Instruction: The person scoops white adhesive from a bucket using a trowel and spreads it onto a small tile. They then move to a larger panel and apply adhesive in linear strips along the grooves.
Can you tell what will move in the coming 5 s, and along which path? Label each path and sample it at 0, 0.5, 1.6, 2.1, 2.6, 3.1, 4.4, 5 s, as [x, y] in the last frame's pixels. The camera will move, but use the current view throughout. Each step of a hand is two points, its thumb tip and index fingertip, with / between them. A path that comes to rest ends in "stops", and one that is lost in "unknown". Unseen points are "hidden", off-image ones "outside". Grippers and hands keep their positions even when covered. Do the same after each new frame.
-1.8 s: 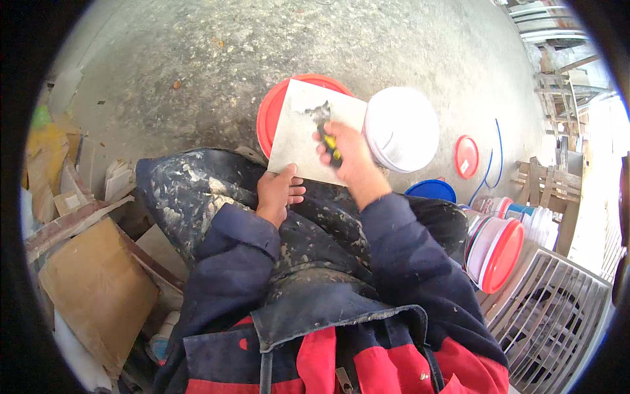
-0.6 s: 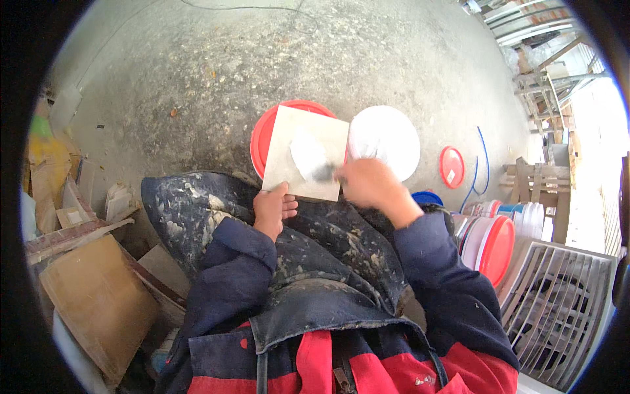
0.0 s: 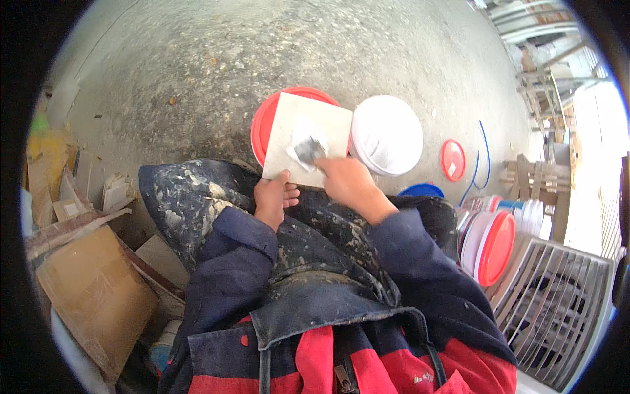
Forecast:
putty knife with black and yellow handle: [319, 160] [351, 207] [333, 156] [345, 167] [339, 139] [348, 177] [340, 172] [321, 139]
right hand: [332, 174]/[322, 164] [354, 200]/[347, 200] [344, 171]/[340, 154] [356, 173]/[345, 165] [348, 156]/[336, 147] [352, 182]/[346, 175] [348, 184]/[340, 171] [334, 155]/[325, 149]

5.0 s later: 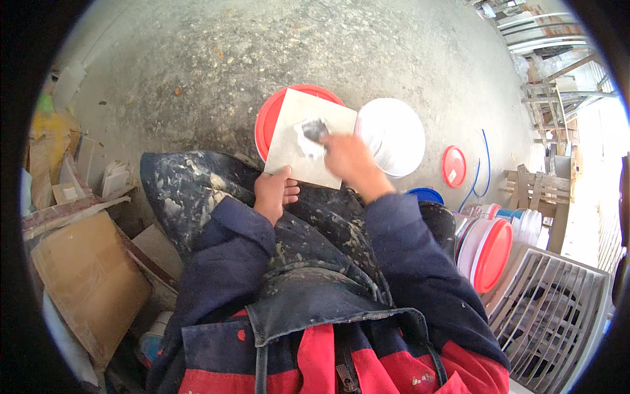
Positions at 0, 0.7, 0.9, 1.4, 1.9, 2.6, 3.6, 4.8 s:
square beige tile: [309, 138] [308, 140] [309, 139] [310, 141] [308, 141] [309, 136] [324, 153] [322, 149]
putty knife with black and yellow handle: [324, 138] [330, 145] [345, 192] [351, 174] [326, 132] [346, 168] [341, 183] [359, 157]
right hand: [336, 155]/[327, 148] [340, 163]/[335, 150] [345, 196]/[340, 187] [353, 171]/[347, 173] [329, 135]/[324, 134] [357, 172]/[348, 164] [348, 198]/[344, 184] [361, 163]/[356, 153]

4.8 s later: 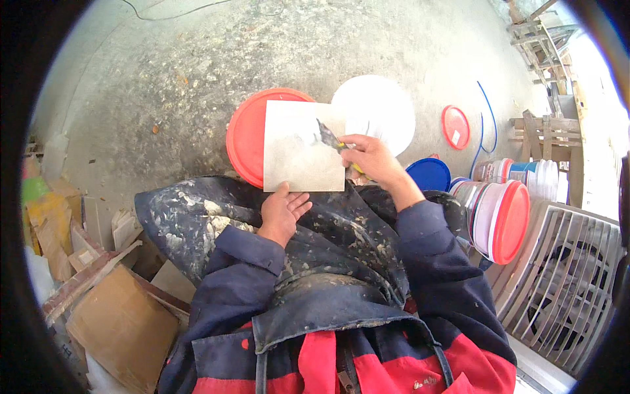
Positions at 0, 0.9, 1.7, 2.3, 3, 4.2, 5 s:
square beige tile: [304, 146] [244, 122] [230, 116] [238, 129] [225, 127] [224, 138] [265, 157]
putty knife with black and yellow handle: [339, 147] [335, 166] [373, 171] [331, 193] [319, 171] [338, 216] [341, 161]
left hand: [283, 180]/[293, 182] [194, 171]/[215, 137] [171, 182]/[193, 138] [182, 185]/[202, 148] [179, 196]/[193, 151] [227, 192]/[216, 154] [219, 196]/[227, 161]
right hand: [342, 153]/[336, 142] [350, 188]/[341, 162] [384, 190]/[369, 171] [348, 204]/[327, 188] [330, 203]/[328, 166] [355, 236]/[345, 215] [378, 181]/[367, 165]

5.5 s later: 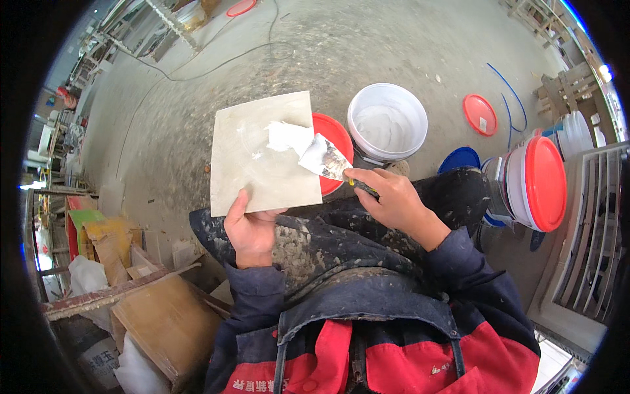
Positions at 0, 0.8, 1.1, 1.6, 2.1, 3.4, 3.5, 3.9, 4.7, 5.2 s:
square beige tile: [266, 155] [278, 155] [272, 158] [266, 141] [310, 158] [321, 164] [321, 165] [316, 161] stops
putty knife with black and yellow handle: [344, 173] [343, 137] [337, 170] [374, 195] [401, 185] [330, 128] [315, 134] [325, 144] [349, 167] [336, 156]
left hand: [241, 191]/[248, 169] [248, 195]/[257, 169] [246, 197]/[255, 172] [245, 179]/[252, 157] [298, 177]/[305, 168] [312, 201]/[319, 204] [312, 200]/[319, 203] [311, 196]/[319, 198] stops
right hand: [362, 192]/[351, 173] [349, 156]/[347, 126] [353, 191]/[346, 164] [383, 211]/[379, 191] [409, 189]/[401, 191] [335, 123]/[330, 126] [320, 128]/[316, 133] [327, 165]/[323, 168] [355, 168]/[355, 160] [349, 163]/[352, 154]

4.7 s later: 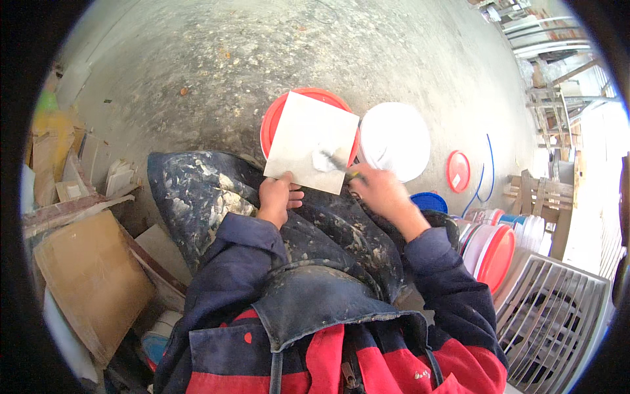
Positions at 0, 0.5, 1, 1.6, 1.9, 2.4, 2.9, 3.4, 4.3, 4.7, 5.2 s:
putty knife with black and yellow handle: [345, 169] [335, 151] [357, 142] [349, 140] [342, 144] [356, 150] [320, 163] [326, 141] [347, 141] [321, 163] [342, 143]
right hand: [353, 175]/[354, 166] [345, 165]/[352, 157] [356, 159]/[363, 151] [353, 164]/[356, 158] [349, 165]/[352, 158] [352, 166]/[355, 162] [339, 178]/[339, 167] [344, 166]/[346, 156] [351, 167]/[355, 161] [338, 174]/[341, 165] [346, 166]/[349, 159]

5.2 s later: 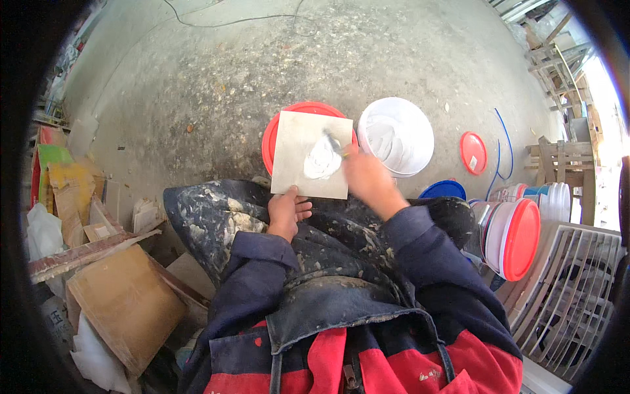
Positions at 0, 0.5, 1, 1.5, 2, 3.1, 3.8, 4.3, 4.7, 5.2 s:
square beige tile: [312, 155] [313, 154] [311, 149] [305, 141] outside hidden hidden hidden hidden hidden
putty knife with black and yellow handle: [340, 150] [354, 162] [347, 152] [349, 140] [391, 6] hidden hidden hidden hidden hidden
left hand: [293, 187]/[299, 192] [291, 188]/[298, 192] [288, 166]/[305, 163] [279, 144]/[293, 144] outside/[268, 8] unknown
right hand: [348, 171]/[351, 164] [356, 177]/[355, 169] [356, 163]/[359, 154] [361, 150]/[359, 143] [426, 26]/[408, 22] unknown

